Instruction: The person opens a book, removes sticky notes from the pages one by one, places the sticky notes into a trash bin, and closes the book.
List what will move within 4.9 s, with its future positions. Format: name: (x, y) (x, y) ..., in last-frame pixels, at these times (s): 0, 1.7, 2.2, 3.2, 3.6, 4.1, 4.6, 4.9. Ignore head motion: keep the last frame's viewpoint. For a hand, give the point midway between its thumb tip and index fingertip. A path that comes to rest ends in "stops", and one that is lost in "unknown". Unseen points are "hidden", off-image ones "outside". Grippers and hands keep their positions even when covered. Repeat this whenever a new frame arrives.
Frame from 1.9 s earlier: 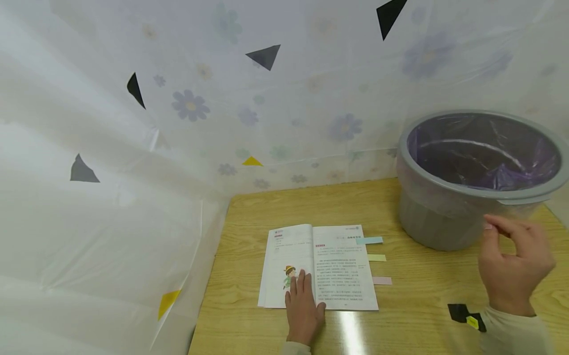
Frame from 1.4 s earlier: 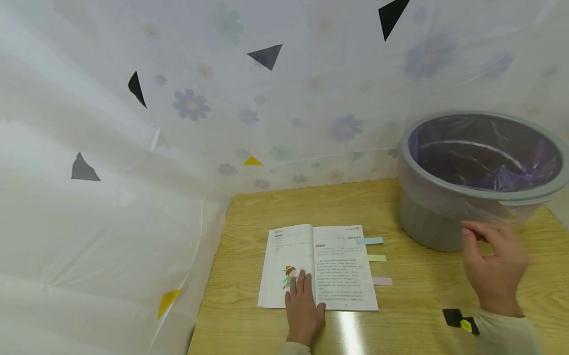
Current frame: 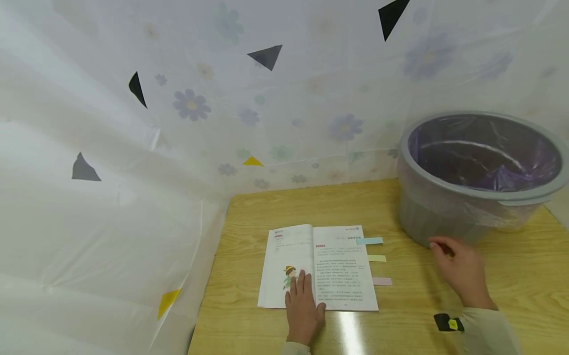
right hand: (435, 243) (414, 258) (413, 261) (403, 256) (400, 251) (394, 246) stops

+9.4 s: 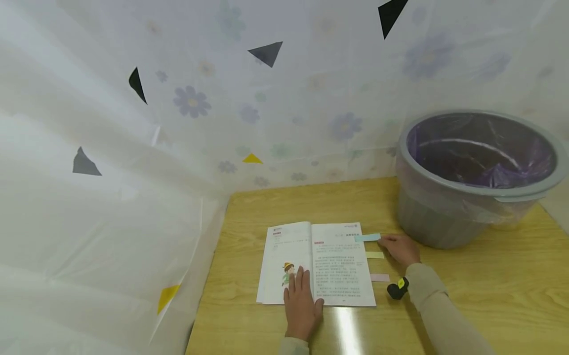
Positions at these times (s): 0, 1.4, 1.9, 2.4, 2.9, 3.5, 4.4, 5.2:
blue sticky note strip: (368, 238) (368, 239) (368, 238) (370, 237) (374, 219) (384, 212) (449, 191) (498, 180)
right hand: (384, 241) (384, 241) (384, 241) (385, 240) (392, 222) (406, 217) (478, 199) (527, 189)

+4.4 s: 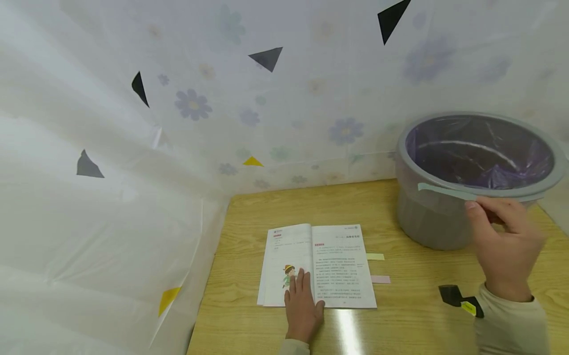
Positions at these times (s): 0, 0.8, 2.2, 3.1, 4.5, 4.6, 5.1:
blue sticky note strip: (447, 191) (495, 180) (485, 180) hidden hidden hidden hidden
right hand: (476, 200) (525, 189) (516, 187) (515, 189) (373, 253) (370, 254) (361, 258)

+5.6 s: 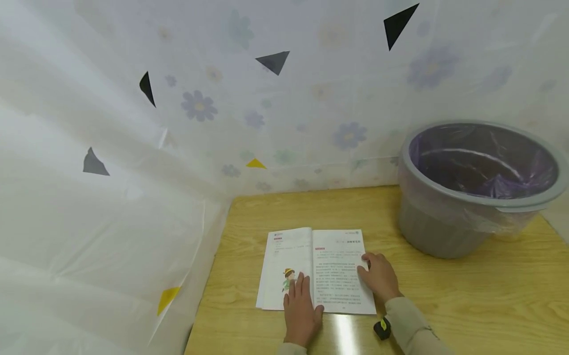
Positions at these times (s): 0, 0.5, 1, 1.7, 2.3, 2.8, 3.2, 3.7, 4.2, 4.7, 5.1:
left hand: (317, 290) (317, 291) (317, 290) (317, 291) (318, 291) (325, 278) (319, 280) (300, 280) (311, 288) (318, 284) (317, 282)
right hand: (364, 264) (365, 264) (367, 263) (367, 258) (353, 259) (334, 266) (326, 278) (326, 291) (319, 299) (324, 301) (324, 304)

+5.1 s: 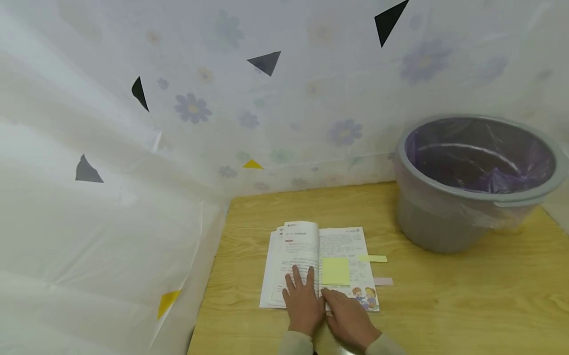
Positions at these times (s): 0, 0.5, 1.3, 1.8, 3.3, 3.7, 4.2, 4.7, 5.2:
right hand: (327, 301) (328, 308) (369, 266) (396, 261) (386, 256) (381, 257) (380, 261) (383, 258) (385, 260)

